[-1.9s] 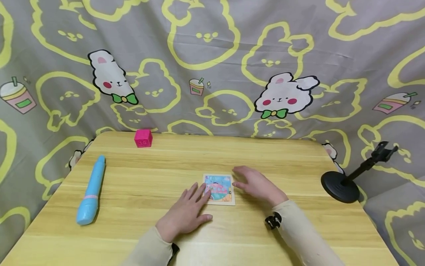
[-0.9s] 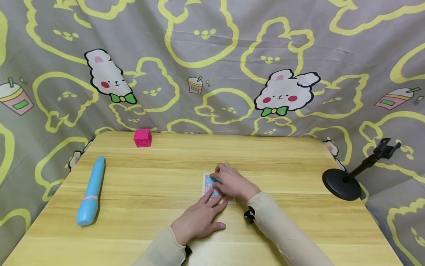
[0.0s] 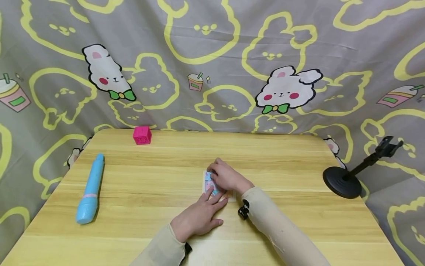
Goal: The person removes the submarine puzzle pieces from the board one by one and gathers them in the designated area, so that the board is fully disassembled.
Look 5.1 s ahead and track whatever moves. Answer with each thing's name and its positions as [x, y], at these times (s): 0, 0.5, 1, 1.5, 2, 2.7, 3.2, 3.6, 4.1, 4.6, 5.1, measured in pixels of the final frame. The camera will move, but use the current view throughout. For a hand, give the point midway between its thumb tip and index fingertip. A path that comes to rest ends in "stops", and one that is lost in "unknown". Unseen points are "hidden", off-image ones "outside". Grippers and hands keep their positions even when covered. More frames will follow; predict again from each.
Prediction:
blue and lilac corner puzzle piece: [209, 177] [212, 177] [228, 167] [250, 158] stops
blue edge puzzle piece: [219, 177] [219, 177] [219, 177] [219, 177] [219, 177] [218, 175] [218, 176] [218, 175] [219, 173] [255, 159] [266, 159]
right hand: [208, 174] [210, 175] [228, 164] [250, 155] [253, 154] [216, 178] [215, 179] [216, 176] [221, 170] [258, 158] [268, 156]

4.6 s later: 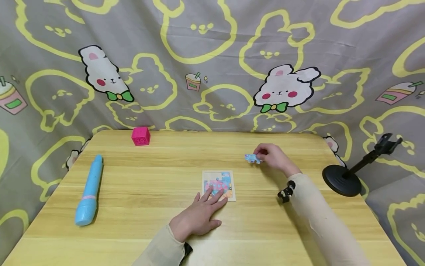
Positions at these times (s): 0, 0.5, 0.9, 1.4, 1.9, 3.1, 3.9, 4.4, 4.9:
blue edge puzzle piece: [254, 159] [265, 158] stops
light blue corner puzzle piece: [226, 177] [226, 177] [226, 177] [226, 177] [226, 177] [242, 170] [283, 162] stops
right hand: [257, 157] [267, 155] [268, 153] [237, 170] [223, 181] [242, 165] [283, 159] [286, 157] [280, 150]

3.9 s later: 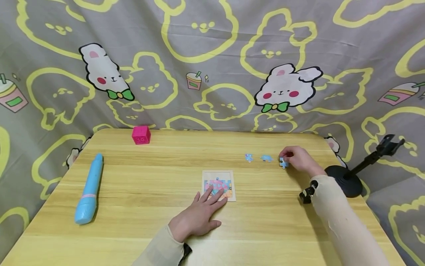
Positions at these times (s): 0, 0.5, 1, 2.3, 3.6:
pink edge puzzle piece: [209, 183] [209, 183] [209, 183] [209, 183] [223, 178]
right hand: [284, 159] [287, 157] [281, 150] [212, 182] [226, 175]

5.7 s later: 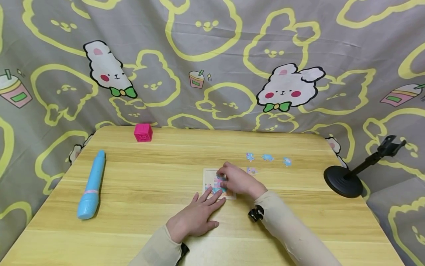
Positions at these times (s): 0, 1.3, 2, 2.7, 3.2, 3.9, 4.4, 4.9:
pink cross-shaped puzzle piece: [219, 182] [245, 173] [270, 172] stops
right hand: [218, 180] [246, 169] [272, 168] [260, 167] [235, 179] [225, 183] stops

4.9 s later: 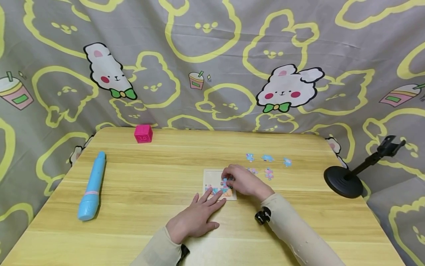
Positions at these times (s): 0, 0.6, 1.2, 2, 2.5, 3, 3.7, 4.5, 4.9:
pink and blue puzzle piece: [226, 182] [226, 182] [227, 183] [235, 178] [270, 174] [286, 175] stops
right hand: [225, 182] [225, 182] [225, 182] [235, 176] [270, 172] [288, 173] [283, 169] [221, 184] [216, 188]

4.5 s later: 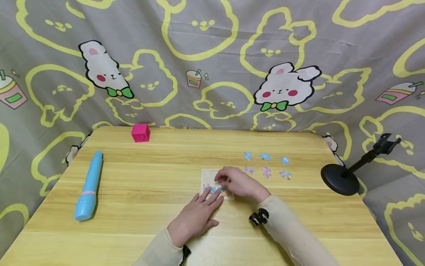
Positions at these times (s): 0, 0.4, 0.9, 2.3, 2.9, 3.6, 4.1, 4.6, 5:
blue and orange corner puzzle piece: [207, 188] [207, 188] [208, 189] [237, 179] [251, 185] stops
left hand: [221, 213] [217, 215] [210, 221] [211, 221] unknown
right hand: [219, 183] [213, 186] [208, 188] [238, 176] [252, 182] [234, 182] [215, 191] stops

